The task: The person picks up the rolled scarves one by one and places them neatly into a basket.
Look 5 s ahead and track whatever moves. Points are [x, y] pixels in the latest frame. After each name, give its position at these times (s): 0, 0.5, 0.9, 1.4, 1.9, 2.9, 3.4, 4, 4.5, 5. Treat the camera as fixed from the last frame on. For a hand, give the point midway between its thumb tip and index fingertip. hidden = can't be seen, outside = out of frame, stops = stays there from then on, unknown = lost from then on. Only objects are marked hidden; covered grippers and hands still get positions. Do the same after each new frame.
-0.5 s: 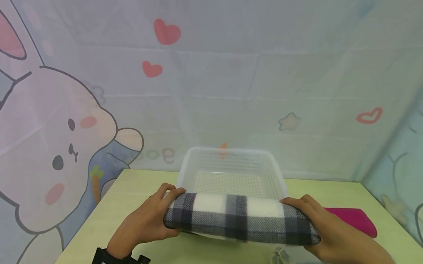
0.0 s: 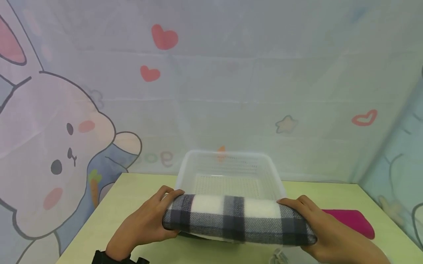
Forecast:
rolled grey and white plaid scarf: [237, 219] [237, 219] [237, 218] [236, 218] [236, 217] [235, 216] [235, 212] stops
left hand: [190, 205] [191, 204] [191, 203] [191, 200] [190, 201] [190, 201] [191, 198] stops

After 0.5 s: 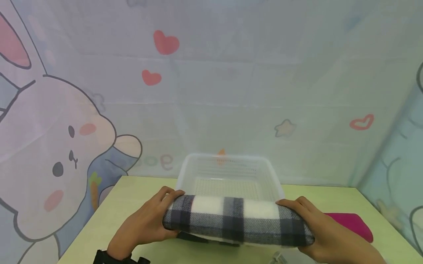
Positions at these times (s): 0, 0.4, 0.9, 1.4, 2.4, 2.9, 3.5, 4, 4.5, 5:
rolled grey and white plaid scarf: [236, 220] [236, 219] [236, 219] [235, 218] [235, 217] [235, 213] stops

